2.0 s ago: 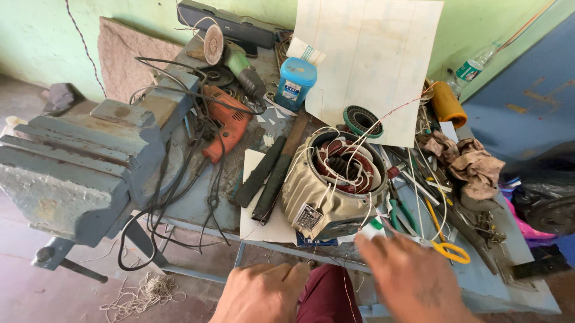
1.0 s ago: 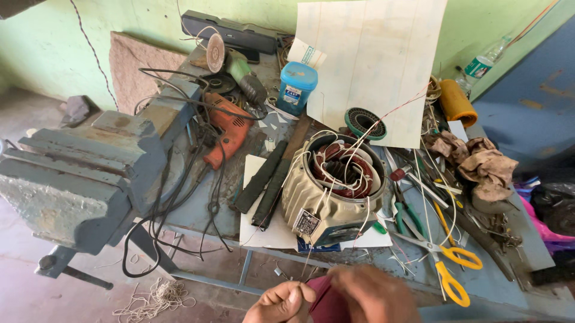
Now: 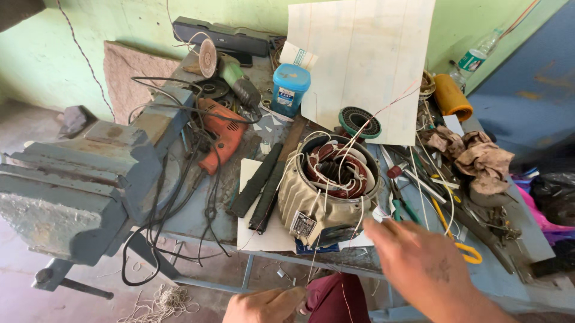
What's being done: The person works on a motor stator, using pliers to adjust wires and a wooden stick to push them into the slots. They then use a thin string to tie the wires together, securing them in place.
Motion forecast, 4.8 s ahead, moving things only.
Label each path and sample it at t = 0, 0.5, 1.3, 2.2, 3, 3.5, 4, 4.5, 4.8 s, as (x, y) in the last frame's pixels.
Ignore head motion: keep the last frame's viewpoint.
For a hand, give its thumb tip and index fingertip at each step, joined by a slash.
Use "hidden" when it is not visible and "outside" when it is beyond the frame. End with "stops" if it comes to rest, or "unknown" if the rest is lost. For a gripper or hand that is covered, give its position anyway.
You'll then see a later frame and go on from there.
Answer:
flat metal scraper blade: (340, 216) (337, 223) (304, 190) (313, 168) (311, 188) (338, 216) (344, 219) (335, 228) (336, 211)
left hand: (291, 310)/(302, 294) (295, 307)/(302, 309) (234, 222)/(241, 200) (323, 305)/(312, 287) (286, 301)/(289, 288) (314, 303)/(307, 300) (315, 303)/(305, 303) (308, 301)/(302, 300) (305, 299)/(309, 294)
right hand: (379, 273)/(357, 249) (360, 275)/(357, 260) (328, 221)/(329, 227) (340, 198)/(328, 203) (350, 211)/(350, 201) (390, 254)/(371, 237) (401, 260)/(382, 238) (381, 261)/(373, 251) (367, 245)/(368, 233)

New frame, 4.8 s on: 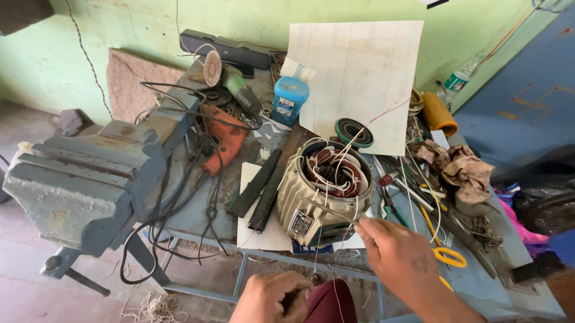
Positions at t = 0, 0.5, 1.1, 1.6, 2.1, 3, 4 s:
flat metal scraper blade: (331, 212) (331, 215) (300, 278) (303, 284) (311, 191) (341, 209) (334, 219)
left hand: (301, 294)/(304, 289) (299, 295)/(304, 299) (291, 296)/(300, 301) (300, 304)/(304, 305) (295, 289)/(292, 277) (305, 303)/(301, 299) (298, 300)/(306, 295)
right hand: (359, 243)/(361, 232) (355, 245)/(359, 238) (323, 278)/(327, 268) (350, 286)/(339, 265) (340, 221)/(335, 209) (390, 241)/(379, 230) (363, 248)/(358, 237)

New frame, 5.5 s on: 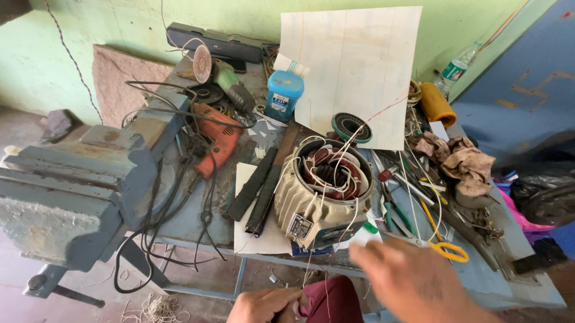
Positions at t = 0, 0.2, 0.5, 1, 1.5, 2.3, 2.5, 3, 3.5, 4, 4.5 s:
flat metal scraper blade: (328, 249) (313, 287) (306, 269) (307, 181) (316, 204) (312, 283) (325, 249) (321, 238) (303, 252) (315, 241) (305, 169)
left hand: (291, 305)/(299, 295) (297, 302)/(302, 292) (300, 304)/(304, 308) (242, 249)/(263, 224) (289, 305)/(284, 301) (301, 304)/(300, 298) (299, 307)/(304, 306) (289, 302)/(301, 309) (291, 307)/(293, 307) (294, 303)/(298, 308) (246, 188)/(259, 167)
right hand: (373, 273)/(353, 253) (358, 293)/(337, 268) (345, 287)/(334, 273) (334, 208)/(327, 205) (354, 222)/(347, 209) (374, 270)/(364, 253) (379, 259)/(368, 244) (348, 256)/(348, 244) (332, 256)/(333, 255) (340, 267)/(336, 252) (334, 199)/(332, 205)

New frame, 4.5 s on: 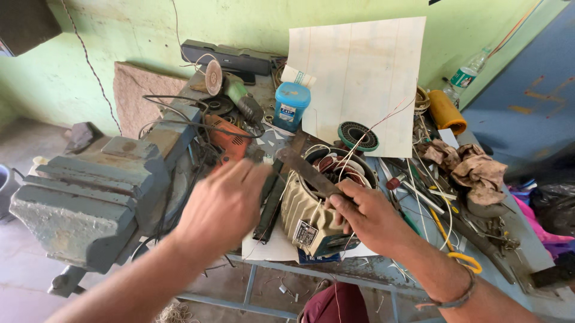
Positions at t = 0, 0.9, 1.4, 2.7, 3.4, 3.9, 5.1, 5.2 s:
flat metal scraper blade: (311, 176) (335, 248) (319, 276) (333, 239) (341, 165) (346, 122) (353, 233) (347, 203)
left hand: (253, 193)/(265, 173) (305, 314)/(307, 311) (297, 315)/(298, 315) (296, 306)/(306, 309) (300, 308)/(304, 291) (331, 223)/(282, 212) (320, 274)/(319, 270) (320, 275)/(318, 267)
right hand: (339, 204)/(338, 211) (355, 268)/(352, 251) (341, 286)/(342, 274) (351, 264)/(354, 257) (384, 297)/(373, 283) (340, 142)/(326, 147) (364, 257)/(368, 247) (373, 237)/(375, 225)

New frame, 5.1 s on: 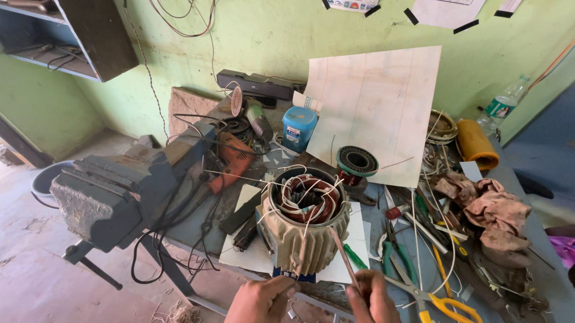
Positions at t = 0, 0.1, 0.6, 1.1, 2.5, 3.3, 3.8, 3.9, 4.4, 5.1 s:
flat metal scraper blade: (345, 258) (333, 225) (322, 192) (322, 212) (321, 240) (300, 284) (292, 306) (320, 256) (324, 253) (295, 211)
left hand: (292, 291)/(292, 287) (293, 293)/(294, 284) (291, 292)/(291, 289) (295, 295)/(296, 289) (275, 296)/(279, 283) outside/(288, 313) (297, 316)/outside (291, 317)/outside (287, 321)/outside (239, 256)/(250, 226)
right hand: (352, 286)/(359, 276) (355, 263)/(360, 252) (346, 215)/(345, 201) (347, 232)/(351, 221) (360, 287)/(341, 261) (370, 293)/(343, 266) (351, 310)/(330, 285) (345, 299)/(333, 279) (335, 294)/(333, 288) (320, 237)/(315, 238)

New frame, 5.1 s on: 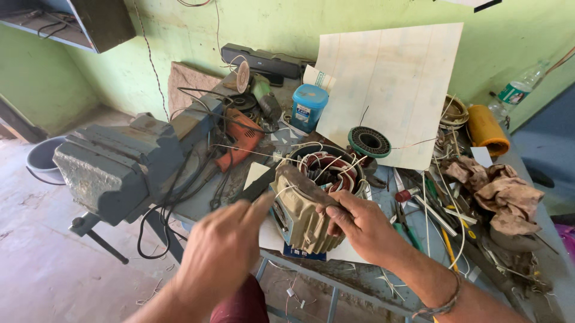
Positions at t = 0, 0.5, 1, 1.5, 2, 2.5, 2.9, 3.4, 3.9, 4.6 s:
flat metal scraper blade: (308, 188) (329, 216) (342, 216) (340, 214) (340, 218) (337, 218) (300, 290) (295, 294) (292, 311) (310, 180)
left hand: (254, 231)/(266, 201) (306, 307)/(299, 294) (315, 309)/(306, 298) (306, 306)/(311, 298) (301, 305)/(311, 307) (303, 303)/(310, 309) (304, 304)/(308, 308) (305, 305)/(317, 306) (308, 301)/(317, 309) (273, 269)/(274, 265)
right hand: (334, 215)/(328, 216) (384, 250)/(361, 223) (393, 265)/(370, 244) (387, 258)/(360, 234) (377, 264)/(360, 244) (352, 260)/(344, 244) (332, 270)/(330, 261) (352, 281)/(336, 260) (347, 287)/(329, 266) (334, 208)/(333, 211)

